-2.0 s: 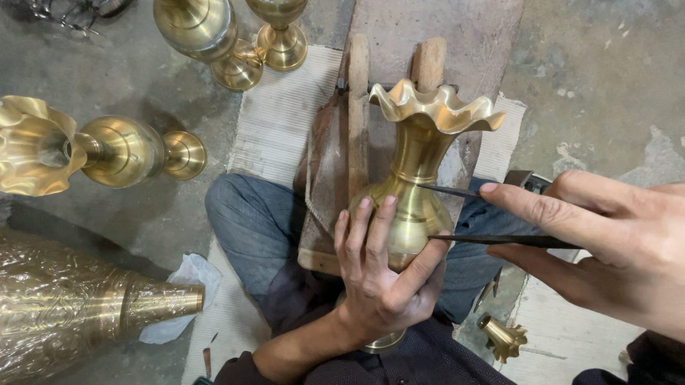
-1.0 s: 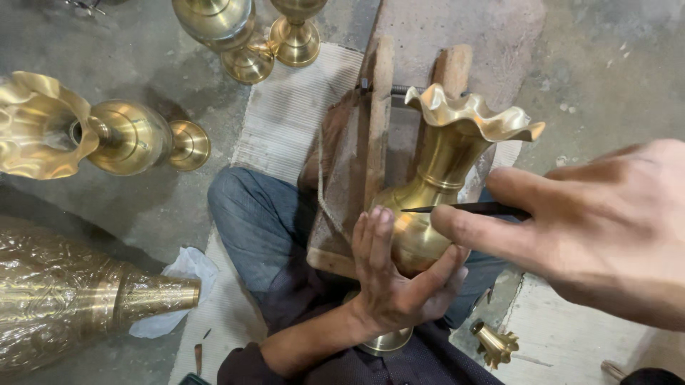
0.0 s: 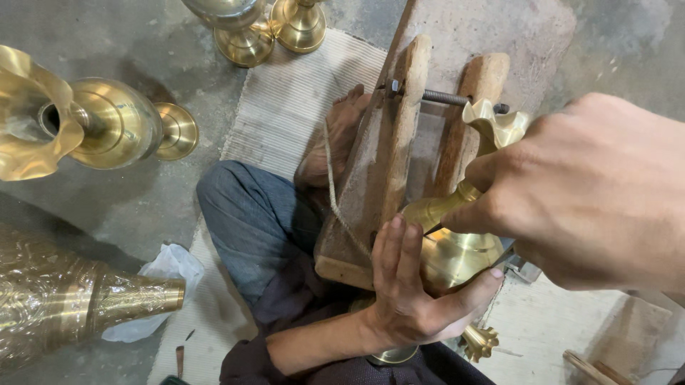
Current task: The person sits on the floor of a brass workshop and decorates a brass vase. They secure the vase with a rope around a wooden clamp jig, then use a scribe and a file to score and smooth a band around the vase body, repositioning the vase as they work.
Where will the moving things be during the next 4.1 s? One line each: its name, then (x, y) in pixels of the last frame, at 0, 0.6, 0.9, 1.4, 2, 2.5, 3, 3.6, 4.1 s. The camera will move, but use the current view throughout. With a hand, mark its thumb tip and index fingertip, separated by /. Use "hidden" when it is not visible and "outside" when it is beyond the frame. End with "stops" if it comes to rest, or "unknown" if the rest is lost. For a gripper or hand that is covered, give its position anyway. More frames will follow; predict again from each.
brass vase with ruffled rim: (449, 248) (450, 246) (443, 240) (433, 236) (440, 241) (431, 231) (429, 232) (430, 228) (450, 254)
black metal dividers: (455, 219) (476, 209) (533, 224) (545, 231) (538, 228) (542, 240) (517, 257) (496, 265) (509, 312)
left hand: (490, 283)/(495, 269) (491, 281)/(494, 267) (482, 287)/(487, 270) (462, 281)/(470, 273) (469, 277)/(445, 239) (440, 280)/(405, 191) (430, 275)/(395, 173) (420, 271)/(387, 172) (490, 362)/(503, 335)
right hand: (516, 218)/(453, 218) (514, 227)/(455, 221) (523, 263)/(471, 220) (525, 273)/(488, 211) (501, 252)/(514, 203) (510, 245)/(510, 244) (489, 264)/(496, 257) (462, 267)/(487, 269) (484, 337)/(531, 277)

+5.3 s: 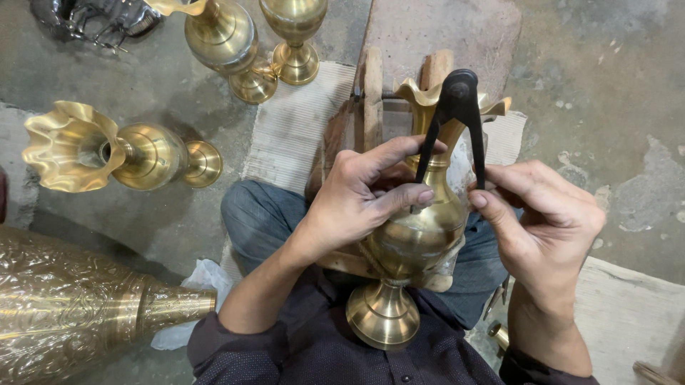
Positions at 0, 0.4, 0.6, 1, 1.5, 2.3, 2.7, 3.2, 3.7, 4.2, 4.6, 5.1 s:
black metal dividers: (455, 123) (454, 120) (458, 127) (464, 143) (451, 154) (453, 164) (456, 163) (380, 154) (303, 148) (354, 146) (419, 130) (438, 130)
left hand: (432, 198)/(440, 143) (431, 197)/(438, 147) (427, 196)/(431, 150) (427, 202)/(437, 159) (425, 204)/(437, 167) (423, 209)/(444, 175) (428, 209)/(450, 175) (405, 194)/(403, 165) (340, 151)/(328, 138) (379, 195)/(376, 173) (412, 196)/(416, 174) (420, 196)/(429, 174)
right hand: (471, 189)/(484, 167) (470, 188)/(485, 167) (474, 200)/(488, 173) (465, 210)/(471, 190) (446, 208)/(452, 196) (444, 209)/(447, 194) (445, 207)/(448, 193) (465, 168)/(456, 131) (403, 174)/(402, 147) (421, 171)/(424, 135) (485, 198)/(479, 184) (485, 198)/(484, 187)

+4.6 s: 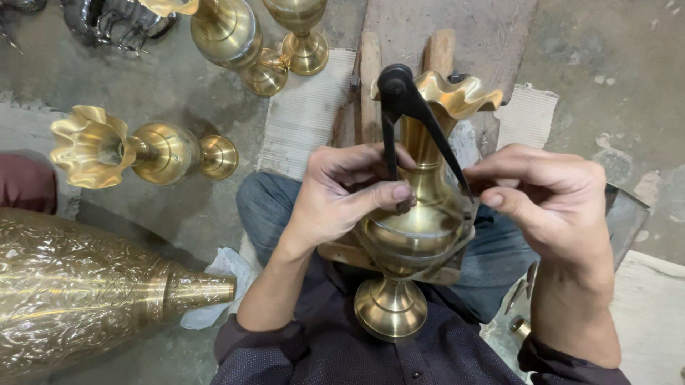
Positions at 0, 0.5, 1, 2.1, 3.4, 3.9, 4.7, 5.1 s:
brass vase with ruffled rim: (415, 222) (415, 222) (415, 222) (415, 222) (415, 222) (401, 219) stops
black metal dividers: (412, 120) (432, 119) (442, 121) (462, 159) (433, 173) (279, 150) (292, 141) (251, 137)
left hand: (403, 191)/(409, 167) (411, 191)/(422, 166) (418, 193)/(427, 163) (420, 209)/(435, 174) (406, 216)/(419, 186) (325, 167)/(314, 157) (326, 140)/(315, 131) (286, 156)/(281, 152)
right hand: (486, 191)/(481, 176) (485, 192)/(484, 180) (491, 196)/(490, 180) (463, 211)/(462, 195) (445, 210)/(447, 195) (423, 275)/(444, 191) (415, 271)/(457, 203) (439, 261)/(469, 203)

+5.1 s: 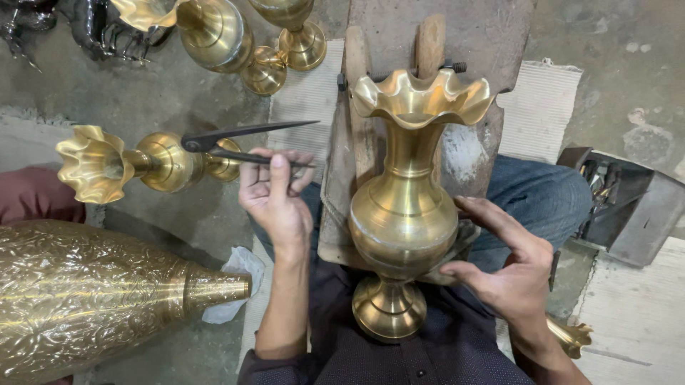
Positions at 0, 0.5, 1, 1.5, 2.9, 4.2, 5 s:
black metal dividers: (241, 144) (283, 245) (282, 244) (286, 255) stops
wooden-handled scribe: (540, 291) (540, 291) (542, 302) (542, 290) (494, 216) (494, 222) (493, 225)
left hand: (279, 160)/(274, 156) (288, 242)/(287, 240) (294, 264)/(283, 268) (286, 253)/(270, 242) (420, 266)/(357, 234) (427, 271)/(355, 243) (426, 270)/(355, 241)
right hand: (439, 264)/(471, 201) (579, 242)/(590, 234) (541, 279)/(558, 280) (524, 281)/(545, 292) (438, 215)/(456, 193) (438, 217)/(446, 228) (437, 221)/(445, 237)

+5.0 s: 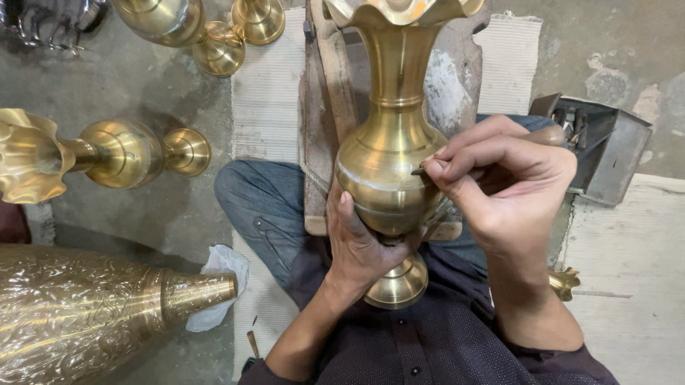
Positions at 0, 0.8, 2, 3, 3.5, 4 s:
brass vase with ruffled rim: (391, 171) (388, 167) (386, 152) (381, 128) (383, 123) (388, 117)
wooden-handled scribe: (492, 152) (491, 155) (490, 171) (479, 136) (479, 140) (479, 146)
left hand: (421, 227)/(346, 195) (423, 225)/(346, 192) (427, 232)/(336, 185) (420, 209)/(327, 160) (422, 206)/(324, 157) (424, 202)/(323, 154)
right hand: (433, 159)/(444, 174) (434, 160)/(443, 175) (430, 172)/(443, 188) (421, 141)/(434, 156) (418, 141)/(432, 159) (416, 141)/(434, 164)

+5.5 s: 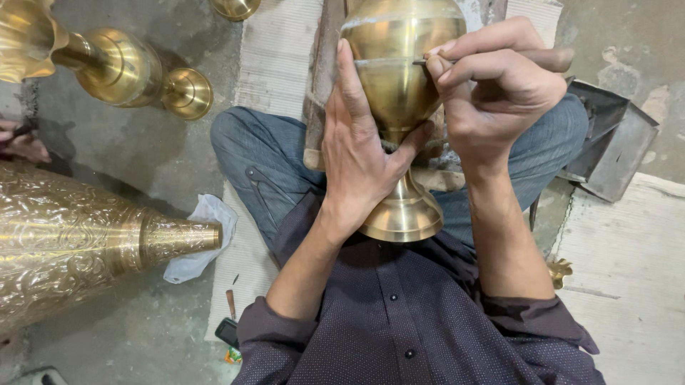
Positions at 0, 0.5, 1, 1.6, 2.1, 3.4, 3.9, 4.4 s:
brass vase with ruffled rim: (402, 48) (403, 48) (403, 49) (403, 49) (404, 51) (404, 49) (402, 47) (403, 78)
wooden-handled scribe: (495, 61) (494, 63) (493, 74) (490, 80) (487, 89) (481, 110) (503, 127) (505, 157)
left hand: (431, 130)/(335, 49) (435, 125)/(333, 52) (435, 124)/(333, 51) (433, 123)/(333, 48) (433, 122)/(334, 49) (430, 124)/(333, 45) (425, 127)/(334, 43) (412, 158)/(343, 79)
right hand: (433, 54)/(444, 80) (431, 59)/(443, 85) (429, 68)/(441, 94) (430, 74)/(442, 99) (431, 83)/(440, 108) (424, 103)/(435, 125) (452, 124)/(465, 142) (477, 164)/(486, 165)

